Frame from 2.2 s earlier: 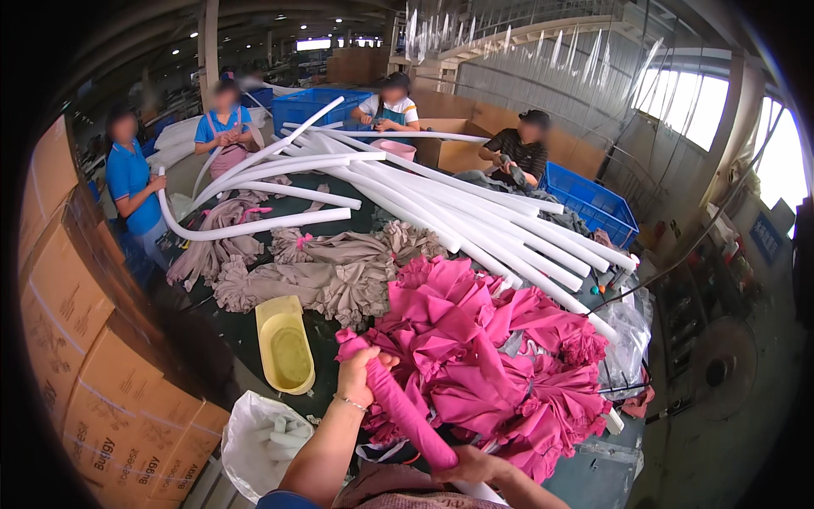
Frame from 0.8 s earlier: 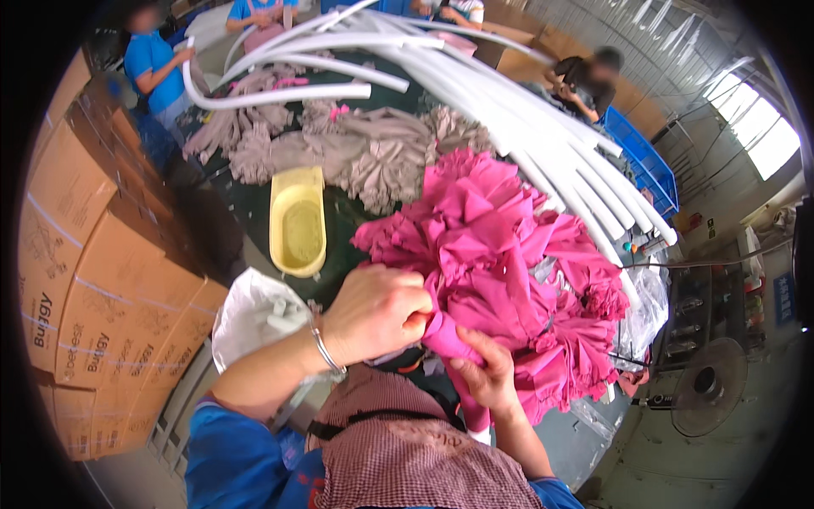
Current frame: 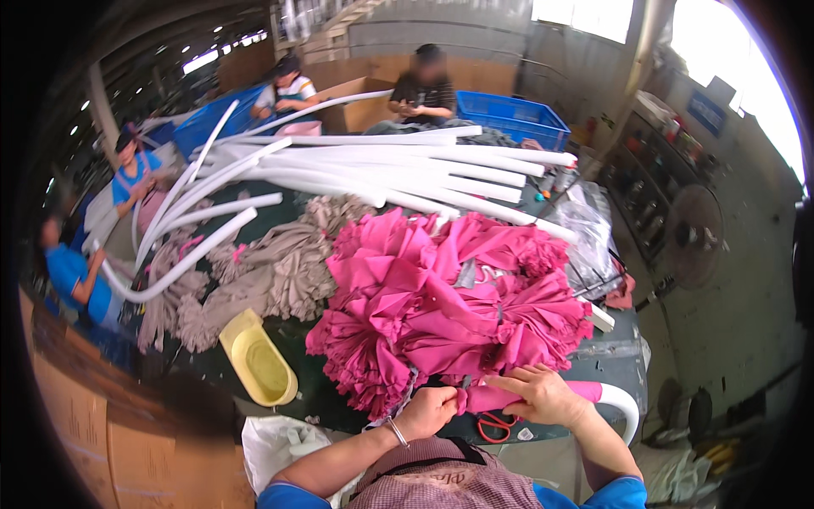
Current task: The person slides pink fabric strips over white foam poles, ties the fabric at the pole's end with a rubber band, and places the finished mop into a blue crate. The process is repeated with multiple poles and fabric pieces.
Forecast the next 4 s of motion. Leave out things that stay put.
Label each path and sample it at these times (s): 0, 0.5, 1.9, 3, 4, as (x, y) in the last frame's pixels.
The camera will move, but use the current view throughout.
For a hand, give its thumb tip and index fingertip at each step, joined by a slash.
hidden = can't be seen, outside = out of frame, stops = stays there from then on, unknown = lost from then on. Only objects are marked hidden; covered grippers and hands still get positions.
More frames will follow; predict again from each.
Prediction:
pink fabric sleeve: (511, 394) (535, 406) (399, 371) (412, 391) (374, 330)
white foam pole: (618, 400) (628, 411) (488, 460) (484, 482) (451, 451)
left hand: (460, 399)/(457, 406) (496, 414)/(485, 423) (380, 323)/(382, 325) (369, 324)/(370, 327) (384, 325)/(382, 328)
right hand: (504, 417)/(489, 381) (533, 410)/(539, 393) (424, 413)/(421, 406) (444, 457)/(443, 455) (403, 405)/(407, 413)

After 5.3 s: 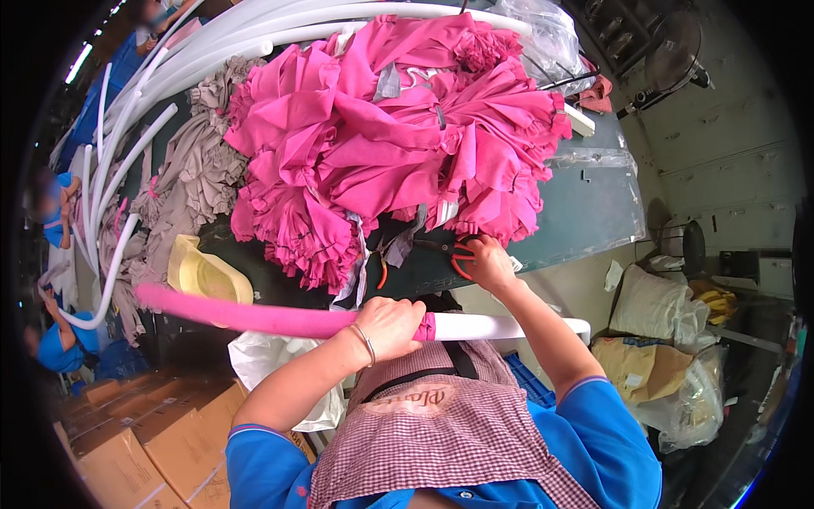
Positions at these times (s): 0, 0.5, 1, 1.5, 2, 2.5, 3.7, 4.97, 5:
pink fabric sleeve: (282, 321) (371, 344) (381, 358) (385, 354) (356, 341) (323, 373) (382, 273) (355, 255) (355, 253)
white foam pole: (490, 327) (527, 283) (550, 288) (540, 283) (517, 289) hidden (476, 173) stops
red-handled scissors: (458, 256) (507, 319) (492, 360) (481, 341) (489, 340) (438, 253) stops
left hand: (415, 341)/(411, 315) (451, 311)/(445, 307) (472, 312)/(468, 314) (466, 311)/(460, 306) (434, 315)/(430, 316) (402, 293)/(409, 313) (423, 236)/(404, 217) (386, 266)/(355, 239) (385, 266)/(354, 238)
right hand: (464, 261)/(467, 252) (495, 331)/(499, 316) (486, 360)/(481, 364) (470, 344)/(483, 345) (483, 350)/(500, 331) (422, 331)/(405, 292) (392, 180)/(389, 187) (351, 195)/(355, 187) (349, 196)/(355, 190)

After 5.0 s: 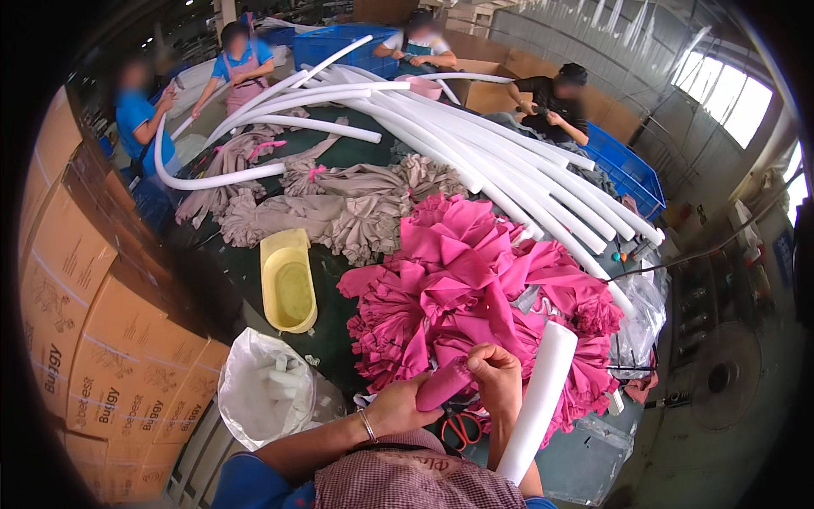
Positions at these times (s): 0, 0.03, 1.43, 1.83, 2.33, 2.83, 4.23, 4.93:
pink fabric sleeve: (432, 392) (434, 391) outside hidden hidden hidden hidden hidden
white foam pole: (538, 401) (538, 401) (538, 401) (541, 368) (599, 424) (588, 412) (542, 395) (542, 395)
pink fabric sleeve: hidden hidden hidden hidden hidden (511, 286) (421, 265) (453, 282)
left hand: (441, 413)/(435, 381) (441, 412)/(435, 379) outside (303, 482)/(299, 488) (476, 306)/(487, 268) (500, 266)/(505, 263) (426, 262)/(422, 252) (401, 329)/(402, 329)
right hand: (468, 361)/(473, 358) (467, 360)/(471, 359) (395, 346)/(384, 357) (532, 338)/(476, 333) (623, 420)/(594, 405) (613, 427)/(588, 390) (417, 340)/(429, 322) (439, 337)/(429, 338)

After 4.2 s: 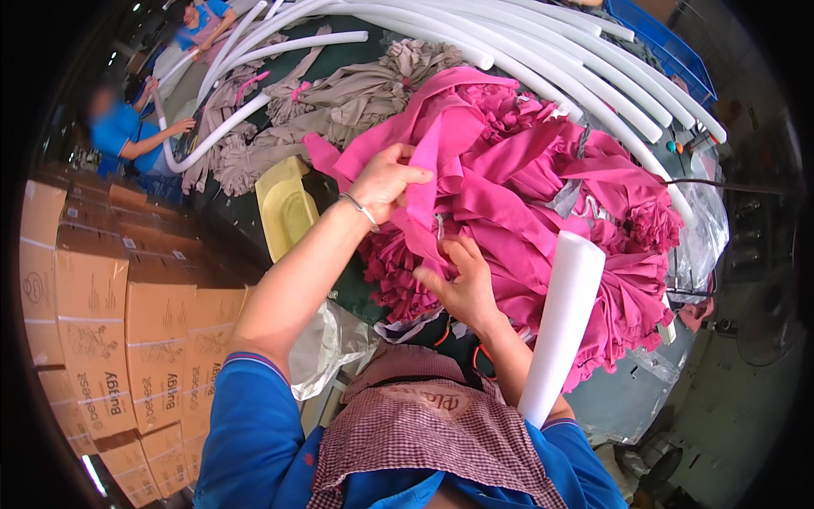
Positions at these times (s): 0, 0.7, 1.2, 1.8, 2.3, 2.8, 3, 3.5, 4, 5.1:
pink fabric sleeve: (424, 172) (467, 189) (453, 204) (439, 215) (440, 210) (434, 221) (439, 213) (438, 214) (445, 203) (432, 186)
left hand: (429, 168)/(424, 154) (411, 252)/(414, 251) (429, 275)/(413, 288) (409, 291)/(399, 297) (400, 309)/(406, 298) (416, 311)/(408, 305) (409, 306)/(407, 304) (422, 312)/(412, 309) (421, 288)/(411, 285) (426, 277)/(424, 274)
right hand: (425, 270)/(439, 245) (456, 261)/(445, 262) (447, 298)/(450, 302) (434, 301)/(439, 292) (420, 304)/(421, 305) (426, 308)/(427, 309) (426, 301)/(431, 304) (431, 300)/(435, 301) (434, 305)/(436, 310) (457, 273)/(457, 261)

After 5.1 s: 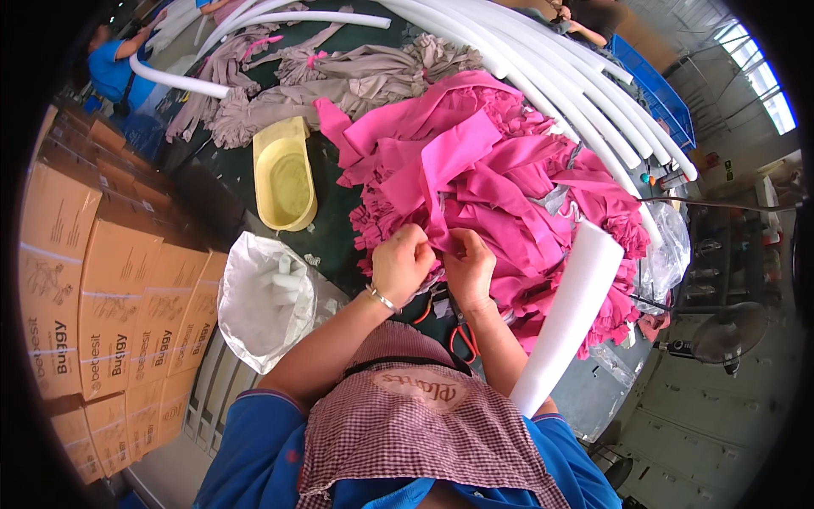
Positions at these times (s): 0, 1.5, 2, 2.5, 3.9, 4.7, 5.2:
white foam pole: (570, 316) (585, 325) (473, 322) (471, 313) (452, 282) (480, 298) (514, 329)
pink fabric sleeve: (443, 163) (446, 161) (449, 155) (448, 153) (425, 163) (451, 164) (497, 158)
left hand: (425, 247)/(425, 243) (431, 229)/(433, 225) (431, 232)/(434, 226) (427, 233)/(436, 225) (434, 195)/(438, 202) (479, 228)/(478, 230) (334, 162)/(330, 152)
right hand: (451, 249)/(454, 237) (610, 303)/(574, 256) (448, 302)/(467, 238) (456, 263)/(447, 240) (436, 292)/(447, 276) (454, 296)/(470, 287) (504, 281)/(517, 264)

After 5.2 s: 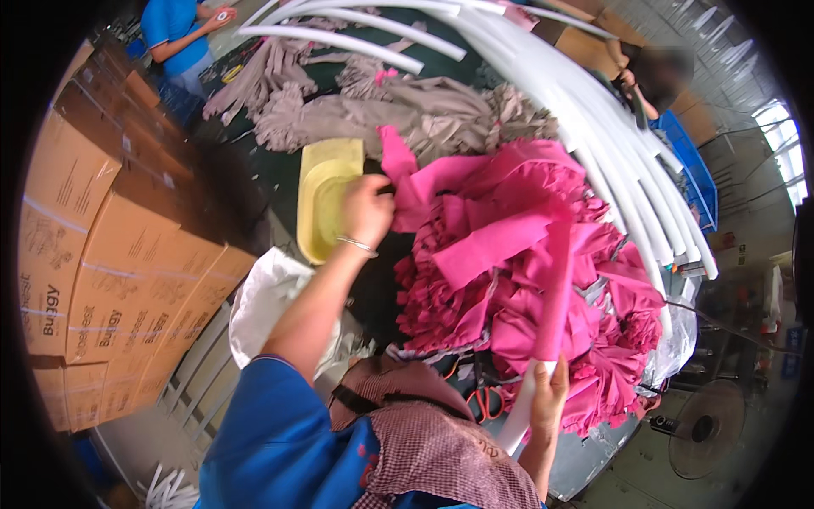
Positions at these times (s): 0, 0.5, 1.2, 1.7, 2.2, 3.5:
white foam pole: (527, 397) (519, 363) (488, 370) (489, 383) (480, 388) (502, 431)
pink fabric sleeve: (555, 242) (531, 218) (469, 234) (485, 249) (457, 251) (472, 300)
left hand: (388, 205)/(386, 193) (336, 202)/(328, 209) (486, 254)/(485, 263) (483, 259)/(483, 268) (471, 283)/(472, 289) (490, 278)/(495, 280)
right hand: (537, 363)/(549, 346) (518, 323)/(532, 299) (466, 325)/(485, 306) (469, 334)/(483, 320) (453, 324)/(470, 319) (471, 391)/(469, 380)

